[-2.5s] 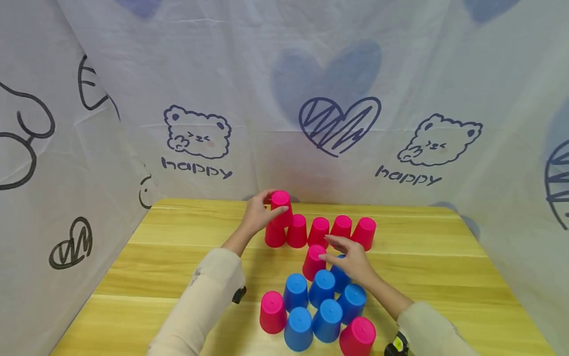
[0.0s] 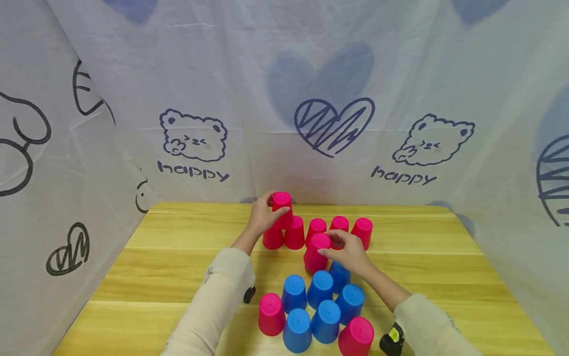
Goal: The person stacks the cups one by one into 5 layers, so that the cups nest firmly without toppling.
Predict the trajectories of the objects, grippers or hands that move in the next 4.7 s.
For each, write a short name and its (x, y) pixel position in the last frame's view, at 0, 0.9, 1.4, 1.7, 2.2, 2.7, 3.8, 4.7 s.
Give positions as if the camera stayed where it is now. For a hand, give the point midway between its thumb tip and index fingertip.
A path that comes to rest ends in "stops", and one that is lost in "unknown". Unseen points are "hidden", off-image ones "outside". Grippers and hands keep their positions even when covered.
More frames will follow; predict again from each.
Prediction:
pink plastic cup: (317, 253) (333, 236) (344, 224) (350, 217) (357, 210) stops
left hand: (281, 198) (273, 207) (268, 217) (264, 223) (260, 234) (258, 255) (260, 275) (267, 288)
right hand: (318, 238) (332, 223) (344, 210) (348, 204) (357, 199) (356, 199) (365, 202) (361, 232)

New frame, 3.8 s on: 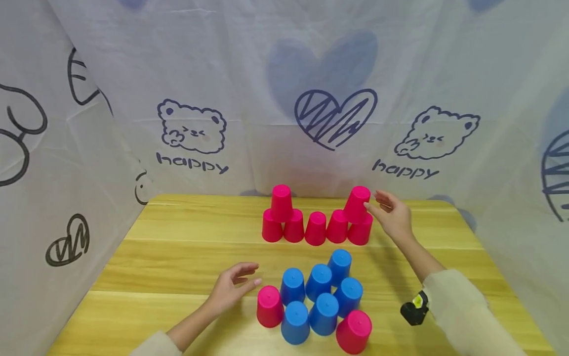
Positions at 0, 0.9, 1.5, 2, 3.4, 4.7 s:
pink plastic cup: (270, 306) (270, 306) (270, 306) (270, 305) (270, 304) (259, 288)
pink plastic cup: (354, 331) (354, 331) (354, 331) (354, 331) (355, 330) (378, 305)
left hand: (260, 268) (266, 280) (271, 289) (271, 290) (269, 291) (259, 275)
right hand: (365, 196) (361, 227) (349, 265) (353, 291) (349, 313) (376, 289)

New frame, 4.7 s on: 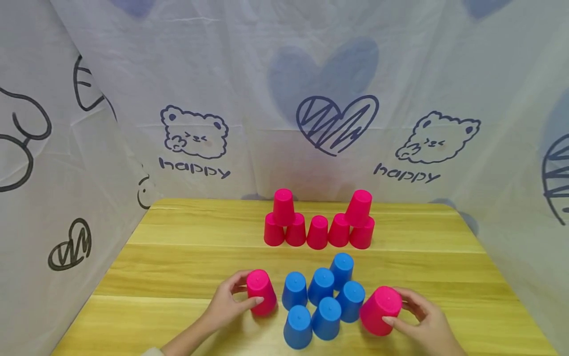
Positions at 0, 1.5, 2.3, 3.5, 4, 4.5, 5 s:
pink plastic cup: (261, 293) (277, 262) (287, 248) (300, 231) (304, 224) (308, 218) (308, 212)
pink plastic cup: (380, 311) (366, 263) (352, 247) (338, 227) (337, 221) (337, 215) (337, 213)
left hand: (261, 280) (273, 251) (286, 237) (298, 223) (303, 215) (308, 210) (308, 206)
right hand: (378, 294) (365, 251) (351, 236) (336, 217) (336, 210) (335, 205) (335, 204)

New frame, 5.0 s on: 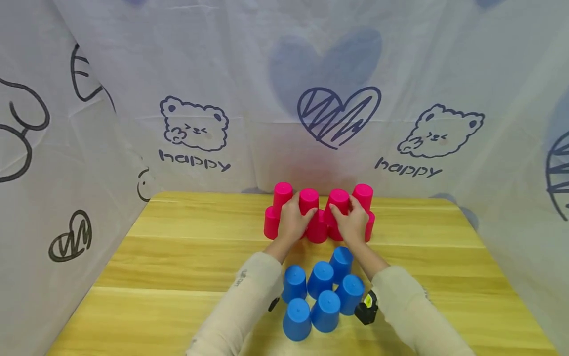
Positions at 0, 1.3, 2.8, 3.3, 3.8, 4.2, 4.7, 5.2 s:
left hand: (308, 200) (303, 195) (300, 214) (296, 234) (294, 254) (291, 262) (290, 265) (293, 272)
right hand: (335, 197) (333, 194) (336, 211) (339, 226) (340, 239) (341, 244) (338, 250) (340, 254)

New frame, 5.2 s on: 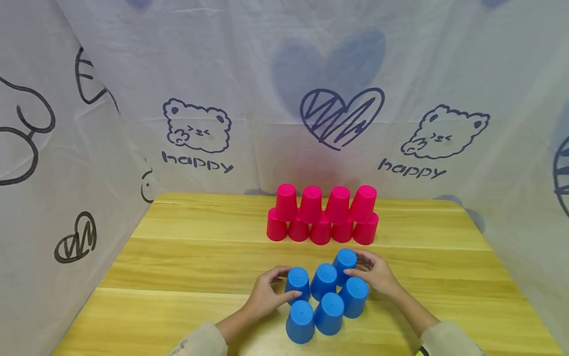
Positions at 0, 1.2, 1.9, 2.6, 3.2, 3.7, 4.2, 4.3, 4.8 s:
blue plastic cup: (298, 285) (293, 282) (289, 272) (288, 249) (290, 231) (295, 221) (292, 209) (292, 208) (291, 194)
blue plastic cup: (345, 266) (343, 256) (343, 246) (341, 234) (341, 229) (343, 223) (338, 207) (337, 205) (333, 190)
left hand: (296, 273) (293, 271) (287, 261) (288, 240) (288, 223) (292, 213) (290, 201) (289, 199) (289, 186)
right hand: (343, 256) (342, 245) (342, 235) (340, 224) (341, 217) (345, 212) (339, 197) (337, 194) (333, 181)

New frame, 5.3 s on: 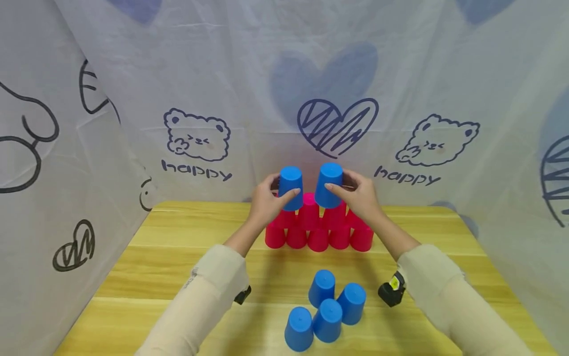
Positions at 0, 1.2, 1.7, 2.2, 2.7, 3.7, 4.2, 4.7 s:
left hand: (289, 182) (293, 177) (293, 177) (291, 178) (281, 184) (277, 207) (274, 220) (276, 234)
right hand: (327, 178) (320, 177) (322, 176) (323, 178) (340, 180) (349, 208) (358, 220) (360, 236)

